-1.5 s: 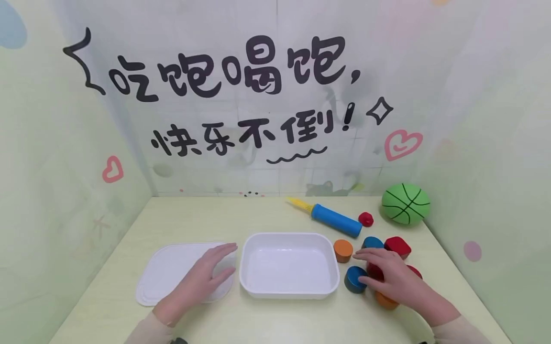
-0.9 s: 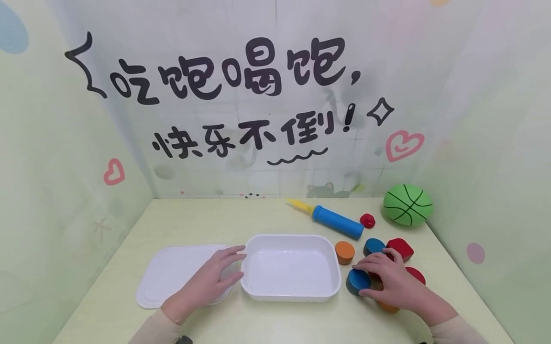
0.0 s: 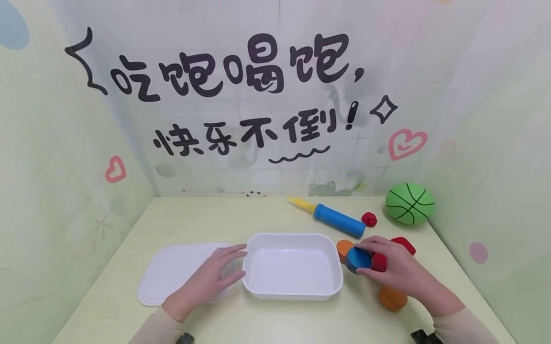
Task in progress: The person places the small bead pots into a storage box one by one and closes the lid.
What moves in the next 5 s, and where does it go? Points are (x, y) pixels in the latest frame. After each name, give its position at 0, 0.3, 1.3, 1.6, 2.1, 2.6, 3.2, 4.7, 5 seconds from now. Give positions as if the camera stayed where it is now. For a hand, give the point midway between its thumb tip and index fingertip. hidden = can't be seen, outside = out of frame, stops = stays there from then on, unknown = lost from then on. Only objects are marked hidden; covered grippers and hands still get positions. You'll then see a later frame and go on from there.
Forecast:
round blue bead pot: (359, 260) (337, 256) (272, 254) (264, 254) stops
right hand: (356, 264) (336, 260) (268, 254) (261, 254) (260, 256) (274, 254) (322, 257) (393, 295) (392, 297)

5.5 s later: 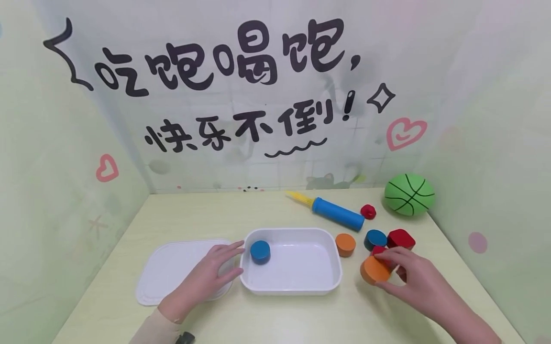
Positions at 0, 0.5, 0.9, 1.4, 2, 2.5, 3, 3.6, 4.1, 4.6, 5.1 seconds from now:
round orange bead pot: (375, 269) (320, 258) (279, 266) (261, 274) (259, 277) stops
right hand: (376, 274) (322, 263) (278, 269) (258, 278) (259, 281) (271, 275) (310, 265) (360, 267) (384, 264) stops

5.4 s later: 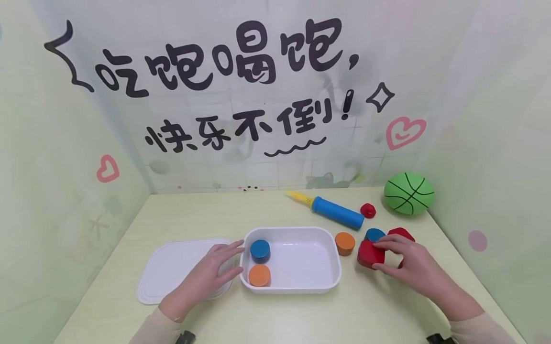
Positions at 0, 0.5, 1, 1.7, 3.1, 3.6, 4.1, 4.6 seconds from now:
square red bead pot: (371, 254) (334, 247) (293, 253) (281, 251) stops
right hand: (376, 258) (338, 253) (296, 257) (282, 253) (363, 255) (402, 262) (413, 271) (413, 273)

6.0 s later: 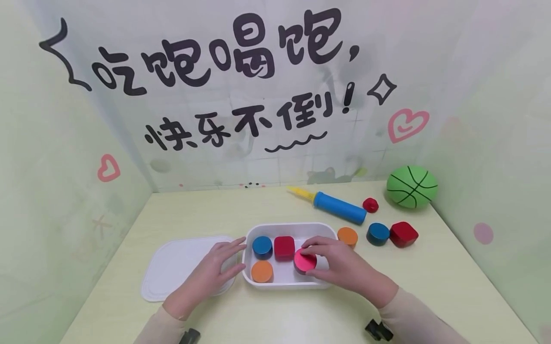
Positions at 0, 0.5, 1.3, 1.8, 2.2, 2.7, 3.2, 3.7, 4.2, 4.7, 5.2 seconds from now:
round red bead pot: (305, 261) (288, 267) (287, 271) stops
round orange bead pot: (347, 237) (347, 237) (347, 237) (347, 237) (347, 237) (347, 237) (349, 239) (350, 239) (353, 232) (341, 228) (317, 239)
right hand: (304, 267) (288, 272) (286, 278) (298, 267) (326, 248) (349, 236) (349, 236) (350, 238) (354, 232) (341, 232) (316, 241)

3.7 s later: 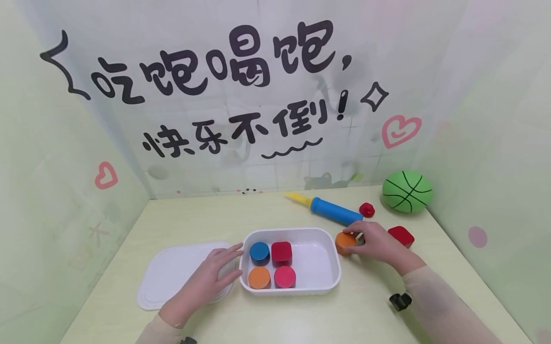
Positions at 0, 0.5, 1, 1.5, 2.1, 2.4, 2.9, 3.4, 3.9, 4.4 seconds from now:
round orange bead pot: (346, 243) (349, 236) (336, 232) (312, 243) (302, 250) stops
right hand: (346, 242) (350, 237) (337, 236) (312, 246) (301, 254) (300, 256) (308, 253) (345, 245) (371, 240) (376, 242)

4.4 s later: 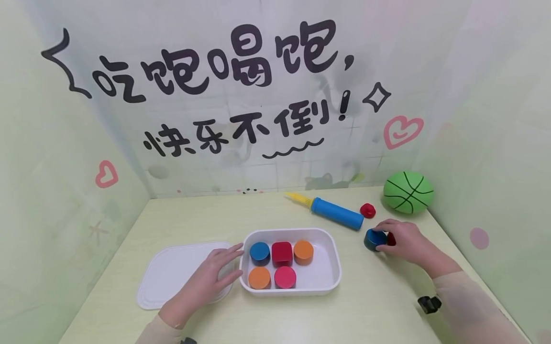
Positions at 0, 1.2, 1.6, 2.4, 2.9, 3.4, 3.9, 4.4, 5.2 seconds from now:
round blue bead pot: (375, 240) (353, 239) (330, 248) (310, 272) (308, 275) stops
right hand: (377, 242) (356, 243) (333, 255) (310, 278) (309, 282) (309, 282) (319, 268) (355, 252) (394, 242)

